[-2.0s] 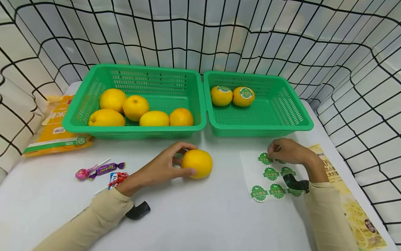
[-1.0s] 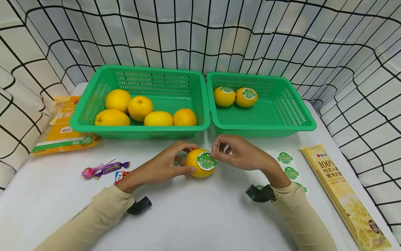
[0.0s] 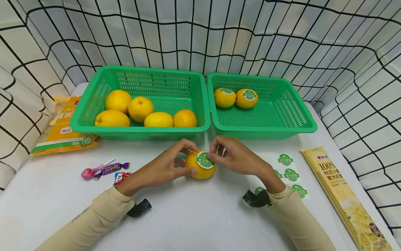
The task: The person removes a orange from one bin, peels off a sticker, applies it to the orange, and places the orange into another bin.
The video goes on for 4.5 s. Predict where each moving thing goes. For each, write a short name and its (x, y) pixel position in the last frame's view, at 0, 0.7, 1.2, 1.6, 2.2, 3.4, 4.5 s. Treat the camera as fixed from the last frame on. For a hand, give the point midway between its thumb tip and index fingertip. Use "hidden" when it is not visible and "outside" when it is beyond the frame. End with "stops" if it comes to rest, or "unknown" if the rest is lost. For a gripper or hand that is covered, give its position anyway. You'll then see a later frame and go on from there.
orange: (201, 165) (199, 163) (196, 163) (196, 163) (196, 163) (198, 164) (211, 165)
round green and white sticker: (205, 160) (200, 157) (197, 157) (199, 157) (197, 157) (202, 159) (217, 160)
left hand: (190, 161) (187, 159) (187, 154) (189, 155) (189, 155) (185, 155) (202, 146)
right hand: (202, 156) (195, 158) (193, 159) (196, 159) (196, 156) (194, 152) (201, 163)

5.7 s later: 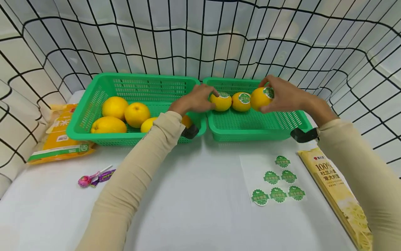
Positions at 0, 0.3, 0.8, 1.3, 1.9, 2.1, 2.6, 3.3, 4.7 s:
orange: (137, 114) (137, 114) (137, 114) (137, 114) (137, 114) (137, 114) (137, 114) (136, 114) (195, 175)
left hand: (210, 101) (207, 102) (204, 101) (205, 102) (205, 102) (201, 96) (153, 99) (142, 113) (192, 172)
right hand: (251, 99) (253, 98) (252, 104) (249, 103) (251, 102) (252, 101) (250, 102) (242, 121) (244, 120)

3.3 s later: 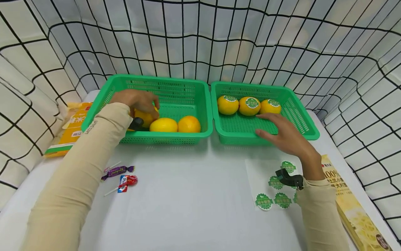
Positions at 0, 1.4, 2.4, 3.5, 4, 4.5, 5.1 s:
orange: (147, 114) (201, 175) (203, 170) stops
round green and white sticker: (264, 202) (264, 202) (264, 202) (207, 165) (206, 164) (206, 163) (204, 161)
left hand: (152, 113) (198, 171) (195, 166) (195, 165) (195, 164) (195, 164) (193, 162)
right hand: (249, 124) (251, 123) (254, 193) (201, 159) (200, 159) (200, 157) (199, 164)

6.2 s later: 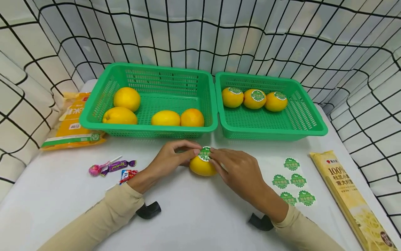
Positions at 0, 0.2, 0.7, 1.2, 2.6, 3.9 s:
orange: (204, 162) (209, 167) (210, 169) (210, 167) (212, 168) (241, 147)
round green and white sticker: (205, 154) (209, 159) (212, 163) (211, 161) (213, 163) (246, 144)
left hand: (193, 151) (194, 155) (198, 157) (199, 157) (200, 161) (218, 144)
right hand: (202, 158) (200, 157) (206, 157) (210, 165) (206, 161) (229, 145)

